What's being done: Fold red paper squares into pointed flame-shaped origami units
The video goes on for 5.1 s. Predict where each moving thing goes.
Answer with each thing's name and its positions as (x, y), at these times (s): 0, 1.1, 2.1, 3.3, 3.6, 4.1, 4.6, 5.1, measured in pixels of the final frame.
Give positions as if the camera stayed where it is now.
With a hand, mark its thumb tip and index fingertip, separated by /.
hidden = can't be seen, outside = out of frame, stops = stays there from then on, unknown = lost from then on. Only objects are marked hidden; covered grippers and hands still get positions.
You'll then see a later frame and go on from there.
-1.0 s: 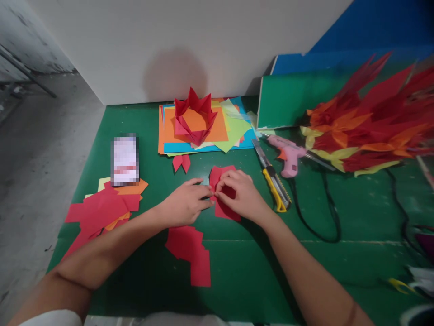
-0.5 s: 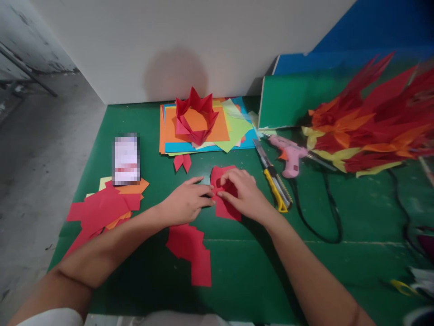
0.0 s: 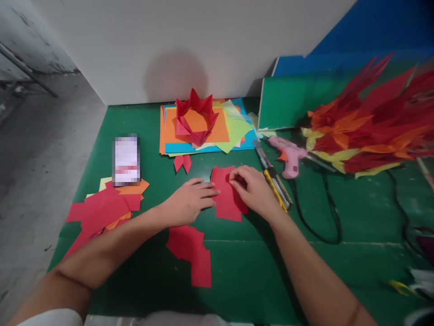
left hand: (203, 203)/(214, 207) (203, 203)/(216, 205) (217, 214)/(224, 207) (214, 211)/(221, 207) stops
right hand: (230, 180)/(230, 182) (230, 176)/(219, 162) (222, 179)/(217, 175) (222, 183)/(214, 185) stops

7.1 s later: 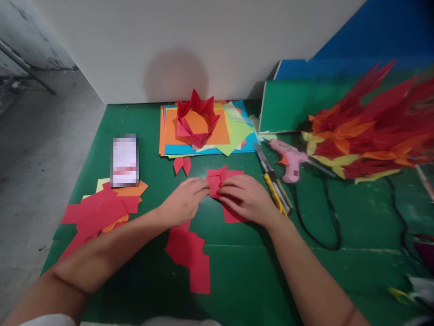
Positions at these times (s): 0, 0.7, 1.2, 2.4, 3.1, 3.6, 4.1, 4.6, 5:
left hand: (199, 196)/(213, 194) (200, 196)/(213, 195) (199, 197)/(214, 196) (202, 198)/(214, 197) (208, 200)/(215, 196) (207, 199)/(215, 196) stops
right hand: (221, 196)/(218, 194) (217, 188)/(219, 191) (216, 187)/(219, 191) (220, 187)/(218, 186) (228, 181)/(214, 174) (236, 183)/(218, 169) (223, 185)/(221, 186) (221, 186)/(218, 187) (224, 189)/(218, 191)

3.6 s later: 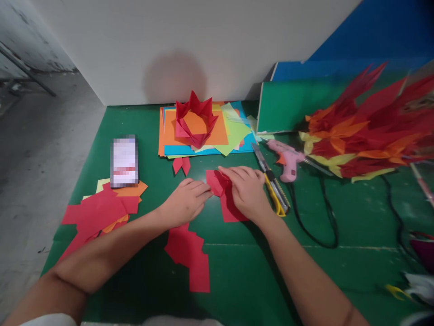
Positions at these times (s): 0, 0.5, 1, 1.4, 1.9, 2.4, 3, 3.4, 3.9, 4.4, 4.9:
right hand: (235, 183)/(217, 169) (221, 185)/(220, 186) (220, 186)/(217, 187) (223, 189)/(217, 190) (222, 190)/(216, 193) (221, 190)/(215, 192) (220, 189)/(215, 192) (222, 190)/(215, 191) (222, 189)/(217, 192) (224, 191)/(222, 195) (227, 190)/(229, 196)

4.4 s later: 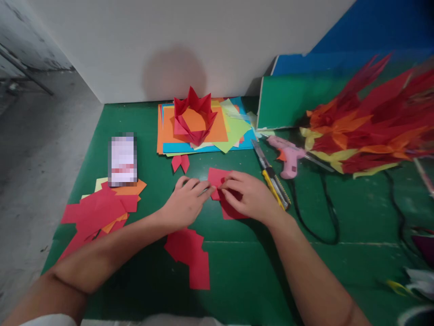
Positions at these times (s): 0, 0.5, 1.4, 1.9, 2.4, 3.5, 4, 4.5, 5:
left hand: (202, 198)/(214, 189) (202, 198)/(215, 189) (206, 196)/(210, 192) (212, 195)/(207, 194) (211, 191)/(207, 192) (207, 196)/(207, 195) (204, 200)/(206, 196) (203, 198)/(206, 196) (202, 196)/(201, 198)
right hand: (223, 189)/(222, 193) (227, 187)/(229, 193) (219, 196)/(216, 195) (217, 193)/(215, 197) (214, 188)/(215, 192) (214, 188)/(215, 191) (214, 188)/(213, 191) (218, 189)/(211, 186) (224, 187)/(207, 178)

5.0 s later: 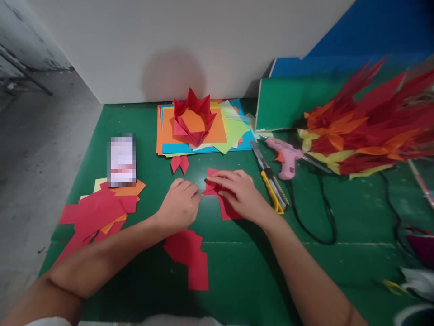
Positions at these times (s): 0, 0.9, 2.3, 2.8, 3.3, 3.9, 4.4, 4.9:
red folded origami paper: (212, 187) (216, 191) (213, 206) stops
left hand: (201, 196)/(200, 199) (207, 190)/(206, 191) (213, 190)/(204, 194) (212, 191)/(203, 193) stops
right hand: (223, 188)/(206, 179) (217, 196)/(211, 190) (208, 194)/(212, 199) stops

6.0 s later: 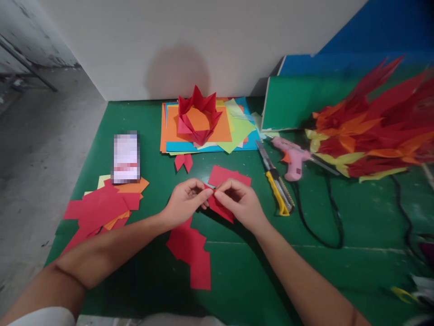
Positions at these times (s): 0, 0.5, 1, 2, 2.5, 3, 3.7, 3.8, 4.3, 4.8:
red folded origami paper: (218, 203) (213, 197) (210, 196) stops
left hand: (217, 190)/(205, 194) (215, 190)/(204, 195) (217, 189)/(206, 195) (211, 183)/(205, 189) (213, 187)/(210, 189) (210, 185)/(210, 189) (209, 183)/(201, 187) (208, 183)/(201, 187) (210, 183)/(203, 187) (204, 179)/(198, 185)
right hand: (214, 192)/(219, 197) (216, 191)/(215, 194) (216, 196)/(211, 196) (215, 196)/(207, 192) (215, 190)/(217, 192) stops

